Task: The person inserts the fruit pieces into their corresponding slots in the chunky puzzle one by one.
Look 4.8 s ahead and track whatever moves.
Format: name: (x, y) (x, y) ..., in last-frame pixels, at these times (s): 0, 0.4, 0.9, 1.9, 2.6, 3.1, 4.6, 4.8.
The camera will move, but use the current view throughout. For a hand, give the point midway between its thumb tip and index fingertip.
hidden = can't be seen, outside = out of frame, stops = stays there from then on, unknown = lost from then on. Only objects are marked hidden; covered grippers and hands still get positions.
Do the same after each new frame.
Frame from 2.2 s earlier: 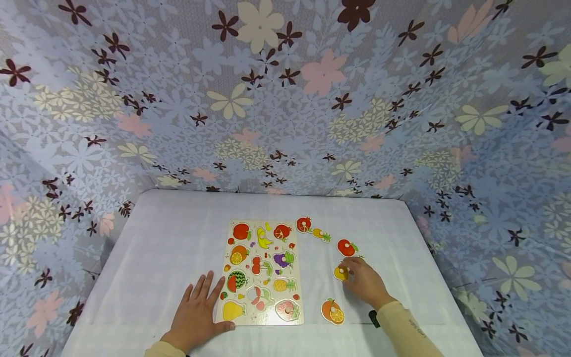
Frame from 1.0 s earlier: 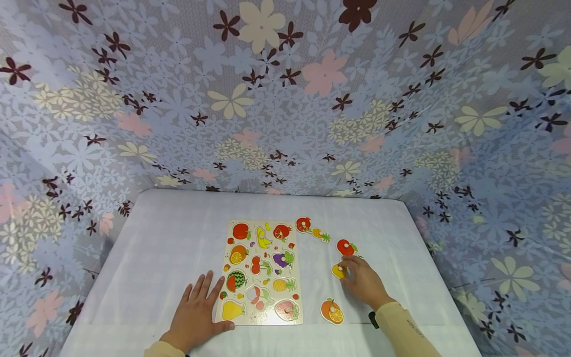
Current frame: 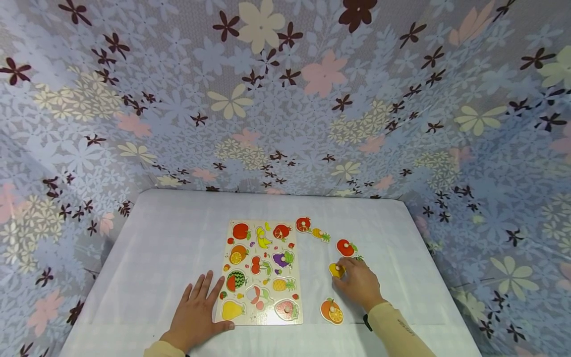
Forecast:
yellow pear puzzle piece: (337, 270) (337, 270) (337, 271) (326, 268) (255, 289) (240, 301) (231, 309) (231, 310)
right hand: (342, 272) (342, 272) (342, 273) (330, 272) (263, 290) (248, 300) (245, 307) (245, 308)

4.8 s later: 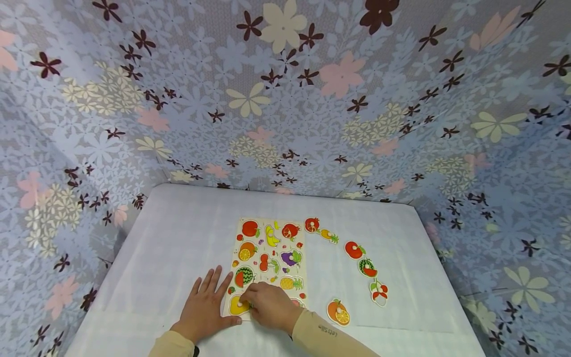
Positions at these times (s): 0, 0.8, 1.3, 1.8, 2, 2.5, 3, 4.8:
orange fruit puzzle piece: (338, 312) (338, 312) (338, 312) (338, 312) (338, 313) (338, 312) (334, 302) (332, 295)
right hand: (253, 304) (270, 298) (325, 293) (343, 311) (343, 313) (340, 312) (338, 302) (336, 297)

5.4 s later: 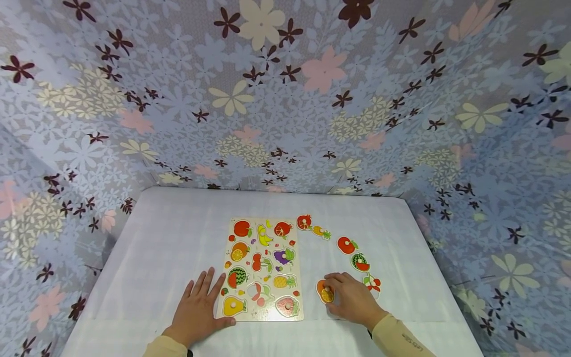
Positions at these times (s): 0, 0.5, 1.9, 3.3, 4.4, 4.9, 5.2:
orange fruit puzzle piece: (326, 292) (319, 282) (239, 250) stops
right hand: (331, 293) (323, 285) (247, 252) (246, 252) (303, 256) (364, 273) (374, 280)

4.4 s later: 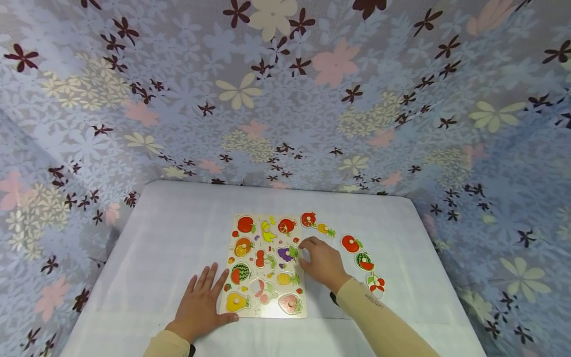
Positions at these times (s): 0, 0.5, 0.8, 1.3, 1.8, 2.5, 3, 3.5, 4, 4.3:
right hand: (307, 254) (368, 273) (379, 280) (379, 284) (379, 285) (376, 284) (375, 284) (377, 287) stops

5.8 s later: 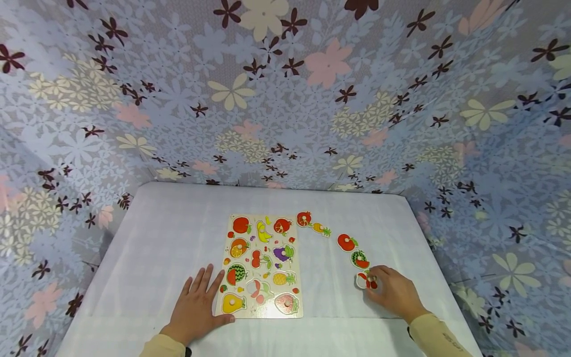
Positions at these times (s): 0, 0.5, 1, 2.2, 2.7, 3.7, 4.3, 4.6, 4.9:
red and white lychee puzzle piece: (366, 281) (311, 277) (267, 285) (257, 289) stops
right hand: (372, 281) (319, 279) (279, 286) (268, 292) (267, 292) (353, 266) (370, 263) (365, 261) (365, 259)

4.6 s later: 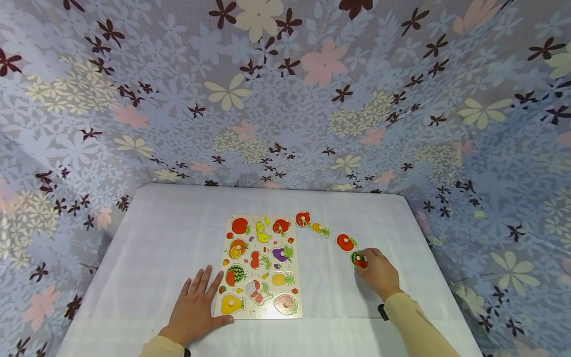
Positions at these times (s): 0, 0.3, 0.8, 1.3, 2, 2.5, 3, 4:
watermelon puzzle piece: (359, 260) (359, 259) (360, 260) (361, 262) (360, 262) (360, 263) (358, 263) (288, 260)
right hand: (364, 261) (364, 259) (365, 261) (367, 263) (366, 262) (365, 263) (363, 263) (294, 263)

